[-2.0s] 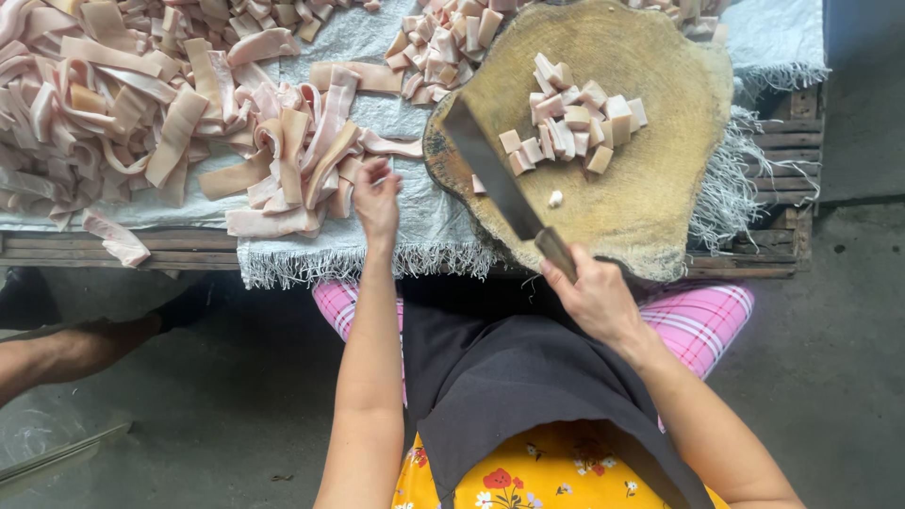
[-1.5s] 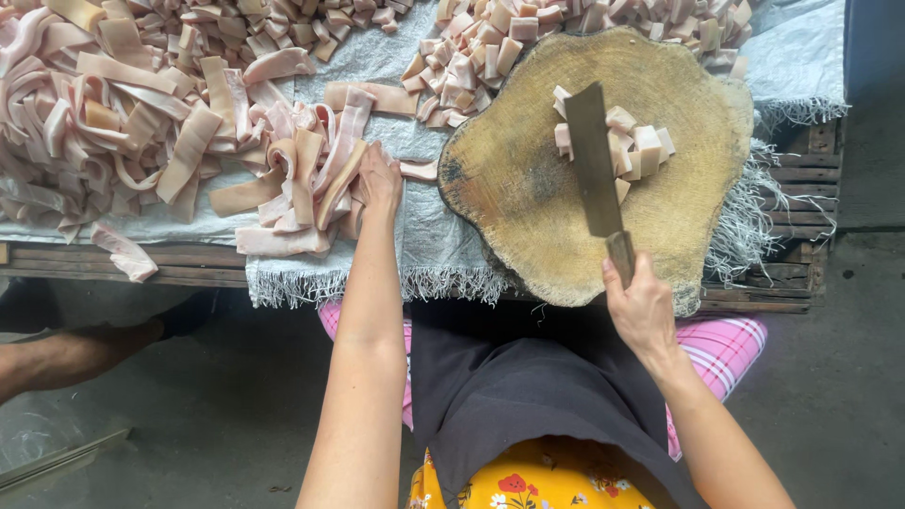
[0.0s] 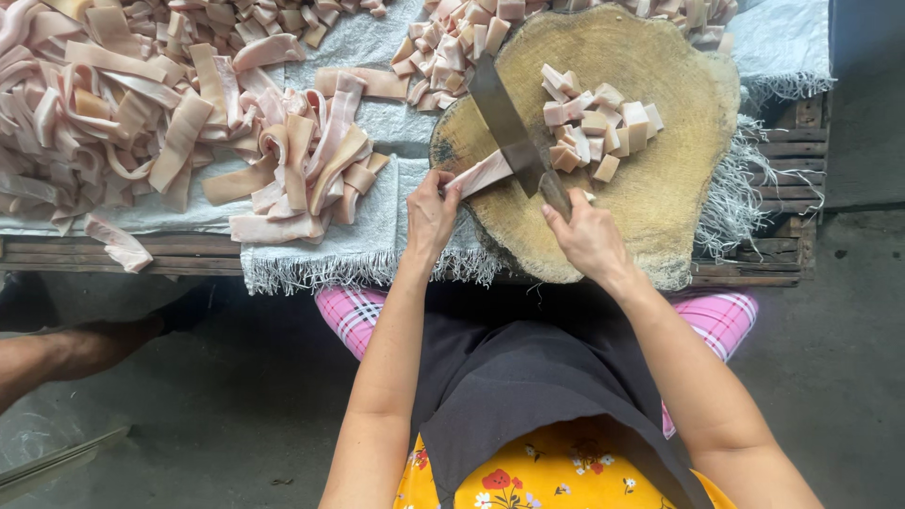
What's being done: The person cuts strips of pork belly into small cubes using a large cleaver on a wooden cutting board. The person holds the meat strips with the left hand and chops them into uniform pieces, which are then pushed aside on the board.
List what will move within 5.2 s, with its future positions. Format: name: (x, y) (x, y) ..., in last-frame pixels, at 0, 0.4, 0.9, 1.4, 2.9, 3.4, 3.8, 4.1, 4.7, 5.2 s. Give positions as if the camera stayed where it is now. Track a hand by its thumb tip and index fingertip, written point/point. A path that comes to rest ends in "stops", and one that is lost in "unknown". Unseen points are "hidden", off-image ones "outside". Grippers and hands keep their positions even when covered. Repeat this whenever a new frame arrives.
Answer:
large cleaver: (515, 139) (557, 90) (553, 92) (523, 111) (499, 149) (572, 150) (568, 145) (555, 152) (557, 149) (569, 152)
tan-skinned pork strip: hidden hidden hidden hidden hidden hidden (365, 195) (390, 184) (424, 204) (424, 204)
bunch of long pork strips: (308, 158) (308, 158) (308, 158) (308, 158) (308, 158) (308, 158) (308, 158) (308, 158) (308, 158) (300, 139)
left hand: (456, 184)/(450, 180) (459, 182)/(454, 178) (462, 178)/(458, 172) (469, 177)/(464, 171) (370, 207)/(360, 195) (355, 186)/(359, 164) (352, 171)/(362, 170) (381, 190)/(354, 175) (396, 193)/(369, 172) (297, 112)/(276, 116)
right hand: (545, 206)/(562, 206) (566, 183)/(577, 171) (571, 188)/(587, 181) (552, 198)/(567, 186) (535, 235)/(547, 228) (586, 225)/(608, 222) (584, 230)/(606, 217) (577, 236)/(599, 213) (579, 232)/(601, 212) (591, 234)/(609, 217)

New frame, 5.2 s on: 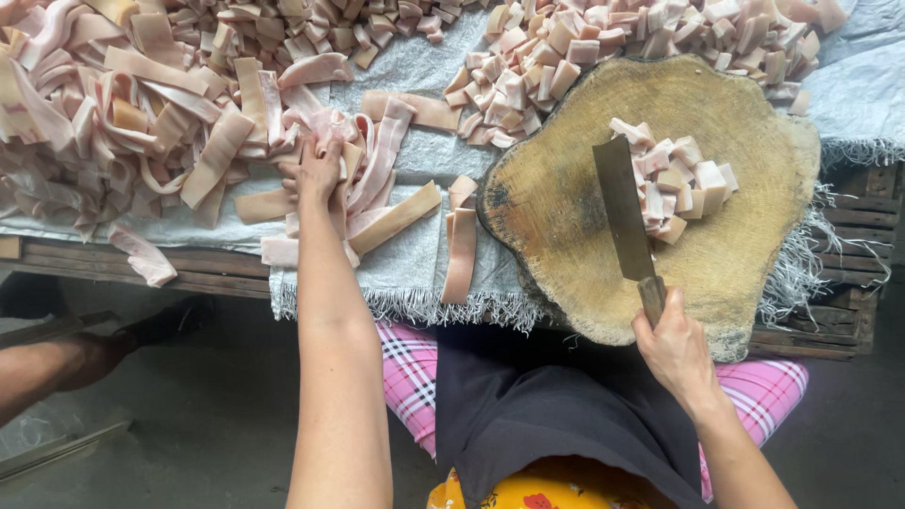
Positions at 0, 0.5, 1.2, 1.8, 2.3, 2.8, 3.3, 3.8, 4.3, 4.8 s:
large cleaver: (626, 219) (626, 218) (628, 231) (627, 217) (610, 195) (623, 210) (625, 205) (620, 208) (616, 204) (611, 204)
bunch of long pork strips: (339, 163) (423, 193) (429, 226) (429, 226) (429, 226) (429, 226) (429, 226) (429, 226) (411, 224) (423, 233)
handful of pork strips: (290, 102) (290, 102) (290, 102) (283, 108) (410, 149) (417, 179) (417, 179) (417, 179) hidden hidden
small bunch of tan pork strips: (218, 157) (218, 157) (218, 157) (218, 157) (218, 157) (260, 152) (293, 138) (346, 166) hidden hidden
left hand: (339, 135)/(315, 134) (446, 174)/(424, 162) (340, 122)/(259, 103) (292, 136)/(253, 88) (424, 194)/(419, 143) (263, 179)/(233, 126) (280, 160)/(274, 149) (368, 187)/(336, 169) (476, 233)/(423, 179) (391, 206)/(381, 196)
right hand: (641, 311)/(662, 294) (638, 308)/(663, 295) (637, 317)/(661, 304) (633, 300)/(658, 289) (618, 278)/(642, 266) (632, 294)/(659, 283) (632, 291)/(660, 277) (632, 297)/(657, 283) (632, 293)/(656, 274) (627, 290)/(652, 266)

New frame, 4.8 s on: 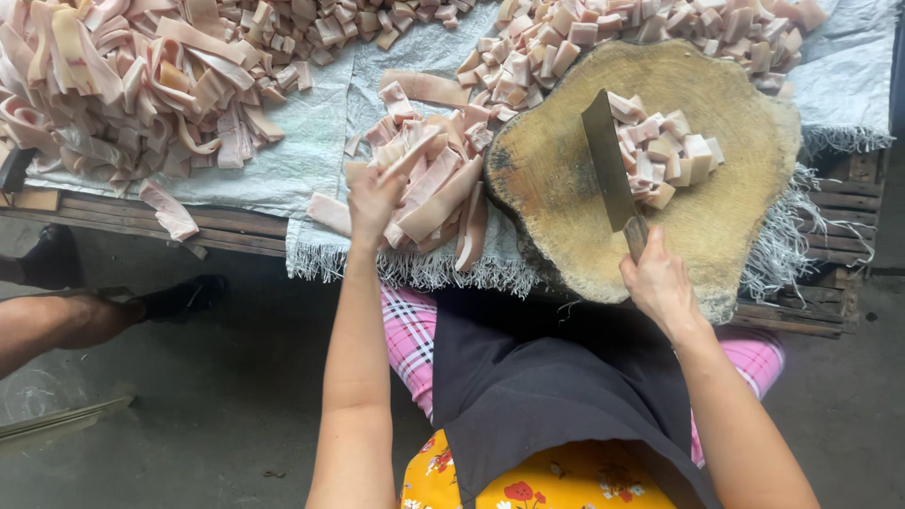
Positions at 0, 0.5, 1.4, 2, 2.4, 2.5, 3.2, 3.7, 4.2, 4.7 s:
large cleaver: (612, 173) (613, 170) (612, 169) (610, 169) (610, 170) (608, 168) (589, 185) (632, 186) (570, 154) (623, 154)
pink pork strip: (410, 158) (535, 185) (533, 215) (533, 215) (533, 215) (536, 215) (465, 236) (552, 190) (521, 199) (495, 169)
small pork piece: hidden hidden (485, 139) (540, 170) (562, 156) (562, 156) hidden hidden hidden hidden
left hand: (404, 175)/(396, 167) (511, 231)/(520, 210) (474, 146)/(484, 143) (528, 173)/(533, 164) (533, 165)/(518, 162) (532, 211)/(516, 198) (476, 199)/(477, 189) (535, 189)/(526, 161) (479, 207)/(482, 201) (485, 166)/(481, 156)
right hand: (626, 254)/(652, 233) (629, 253)/(652, 231) (625, 254)/(649, 232) (626, 255)/(647, 236) (624, 256)/(648, 231) (624, 255)/(646, 234) (623, 268)/(638, 249) (644, 265)/(667, 249) (593, 225)/(614, 202) (638, 230)/(658, 211)

